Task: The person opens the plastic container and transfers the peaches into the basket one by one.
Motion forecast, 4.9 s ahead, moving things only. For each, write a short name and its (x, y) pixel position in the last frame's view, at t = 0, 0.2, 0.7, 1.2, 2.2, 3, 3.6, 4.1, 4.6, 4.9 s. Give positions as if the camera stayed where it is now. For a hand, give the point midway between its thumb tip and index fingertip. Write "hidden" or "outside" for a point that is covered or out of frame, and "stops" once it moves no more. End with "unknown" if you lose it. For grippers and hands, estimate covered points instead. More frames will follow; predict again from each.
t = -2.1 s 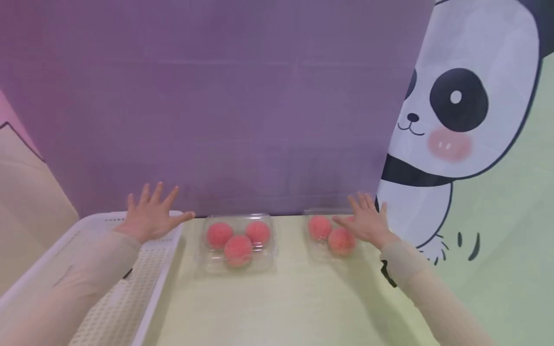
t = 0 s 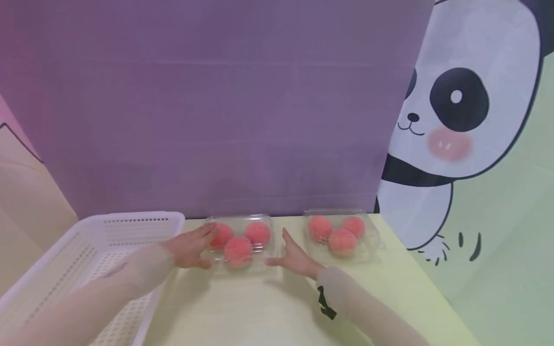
left hand: (217, 246) (218, 246) (217, 248) (216, 249) (215, 248) (254, 244) (264, 245) (262, 245) stops

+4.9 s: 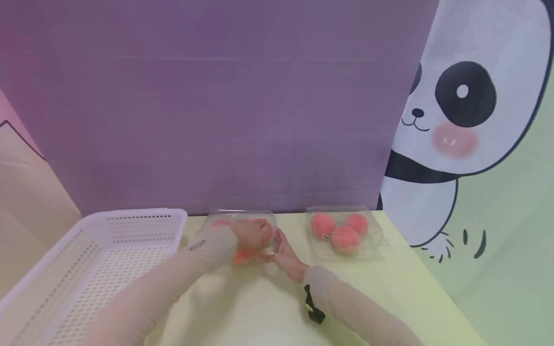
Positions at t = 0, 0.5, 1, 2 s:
left hand: (262, 239) (262, 237) (212, 231) unknown

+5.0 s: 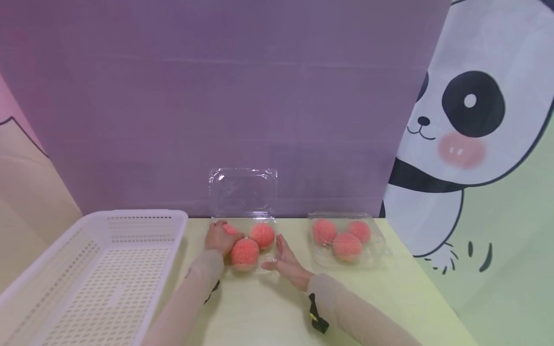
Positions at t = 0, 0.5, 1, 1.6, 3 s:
pink peach: (226, 235) (226, 235) (227, 229) (237, 217) (186, 215)
left hand: (236, 229) (235, 227) (236, 223) (246, 212) (202, 209)

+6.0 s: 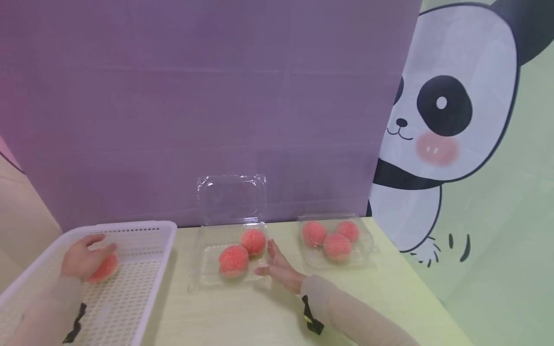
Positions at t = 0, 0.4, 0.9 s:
left hand: (112, 239) (128, 220) (176, 213)

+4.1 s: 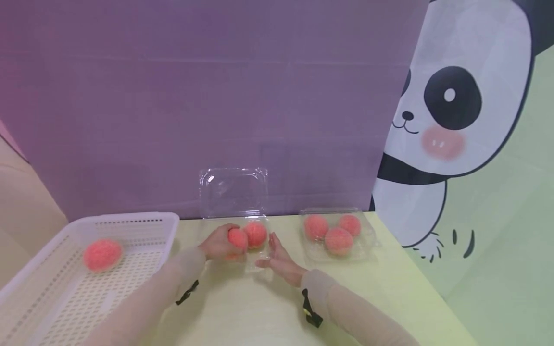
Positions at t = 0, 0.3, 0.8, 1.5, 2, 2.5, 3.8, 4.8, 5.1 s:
pink peach: (235, 243) (230, 239) (214, 227) (162, 216) (138, 228) (137, 240) (144, 249) stops
left hand: (243, 240) (239, 234) (225, 221) (173, 208) (148, 219) (147, 231) (152, 242) (149, 239) (144, 239)

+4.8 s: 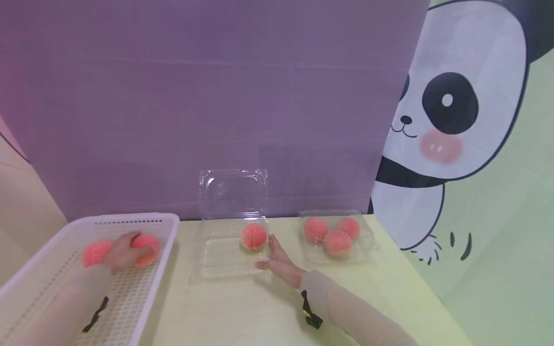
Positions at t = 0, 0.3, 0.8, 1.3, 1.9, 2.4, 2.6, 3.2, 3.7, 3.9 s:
left hand: (149, 239) (144, 240) (149, 223) (195, 214) (245, 226) (253, 226) (255, 226) (262, 231) stops

